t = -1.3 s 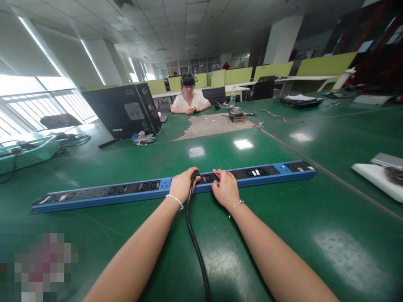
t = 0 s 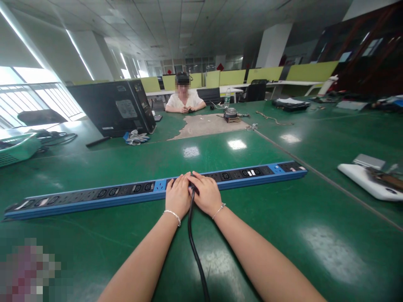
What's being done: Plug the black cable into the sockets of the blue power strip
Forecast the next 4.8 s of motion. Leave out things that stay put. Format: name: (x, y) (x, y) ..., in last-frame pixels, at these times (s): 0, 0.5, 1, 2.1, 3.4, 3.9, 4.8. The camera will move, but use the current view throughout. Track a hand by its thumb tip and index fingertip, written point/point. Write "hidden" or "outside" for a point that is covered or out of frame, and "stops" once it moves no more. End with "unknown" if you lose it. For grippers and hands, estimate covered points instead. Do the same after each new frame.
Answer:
black power cable with plug: (190, 235) (191, 231) (211, 224) (255, 232) (298, 233) (298, 234) (314, 220)
left hand: (187, 188)/(191, 175) (188, 186)/(189, 177) (196, 190)/(188, 176) stops
right hand: (191, 189)/(186, 177) (190, 182)/(186, 175) (211, 168)/(209, 158) (236, 176)/(232, 169) (271, 167)/(270, 160) (267, 168)/(265, 162) (296, 163)/(299, 155)

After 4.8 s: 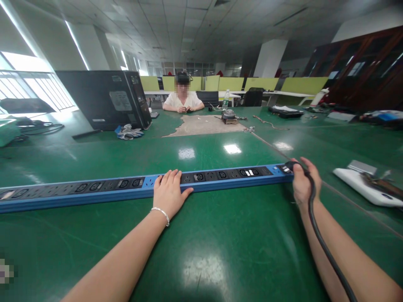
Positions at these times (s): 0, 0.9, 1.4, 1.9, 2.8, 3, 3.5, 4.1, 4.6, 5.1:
black power cable with plug: (314, 224) (302, 227) (303, 229) (299, 221) (309, 218) (301, 223) (293, 223) (288, 222) (286, 217) (282, 218)
right hand: (296, 163)/(299, 156) (278, 169)/(278, 162) (278, 168)/(277, 163) (278, 168)/(277, 164) (291, 162)/(288, 159) (279, 163)/(278, 158) (271, 165)/(270, 160) (269, 166)/(268, 161) (269, 167)/(268, 161) (267, 170)/(266, 163)

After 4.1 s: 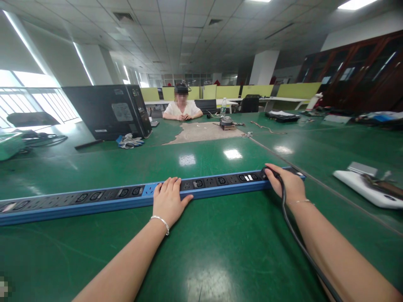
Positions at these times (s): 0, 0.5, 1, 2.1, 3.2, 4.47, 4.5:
black power cable with plug: (291, 228) (289, 223) (285, 224) (264, 234) (254, 241) (205, 238) (204, 238)
right hand: (267, 170)/(266, 166) (268, 171)/(267, 166) (266, 174)/(265, 168) (237, 172)/(233, 167) (233, 178)/(230, 171) (185, 175)/(186, 176) (185, 176)/(186, 176)

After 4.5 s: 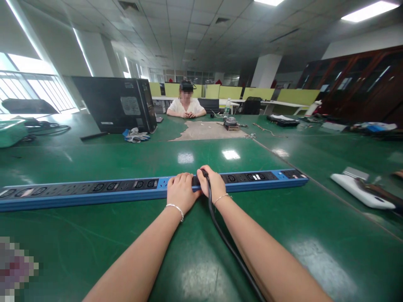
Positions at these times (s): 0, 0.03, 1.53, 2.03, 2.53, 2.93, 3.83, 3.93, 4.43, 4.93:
black power cable with plug: (217, 228) (216, 228) (200, 229) (200, 230) (185, 225) (145, 236) (153, 242) (152, 241) (138, 232) (108, 243)
left hand: (199, 187)/(194, 177) (198, 187)/(194, 177) (199, 183)/(206, 175) (201, 182)/(205, 175) (178, 167)/(176, 158) (161, 180)/(162, 170) (167, 185)/(168, 176) (166, 185)/(167, 176) (140, 170)/(138, 162) (123, 184)/(122, 176)
right hand: (199, 171)/(198, 172) (198, 171)/(198, 172) (209, 193)/(202, 178) (210, 191)/(208, 176) (210, 192)/(207, 175) (210, 191)/(207, 175) (205, 192)/(205, 176) (204, 191)/(204, 177) unknown

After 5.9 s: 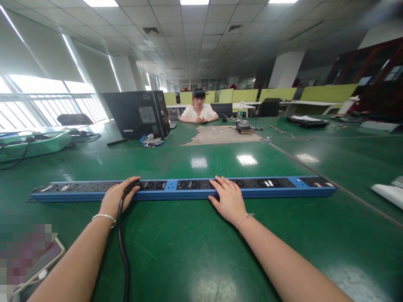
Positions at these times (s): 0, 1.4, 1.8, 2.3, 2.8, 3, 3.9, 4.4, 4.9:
black power cable with plug: (120, 233) (120, 227) (131, 230) (151, 238) (154, 235) (154, 233) (157, 232) (193, 235) (200, 240)
left hand: (139, 187)/(139, 178) (133, 183)/(133, 176) (152, 183)/(153, 175) (168, 183)/(170, 176) (174, 187)/(177, 178) (175, 186)/(176, 178) (179, 178)/(180, 170) (207, 182)/(208, 173) (205, 185)/(211, 178)

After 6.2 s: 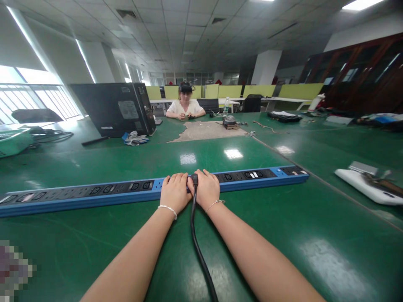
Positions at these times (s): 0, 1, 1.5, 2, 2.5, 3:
black power cable with plug: (193, 235) (274, 225) (268, 230) (258, 226) (256, 224) (256, 220)
left hand: (190, 185)/(189, 174) (198, 191)/(189, 174) stops
right hand: (190, 178)/(194, 173) (244, 165)/(238, 165) (239, 169)/(236, 167) stops

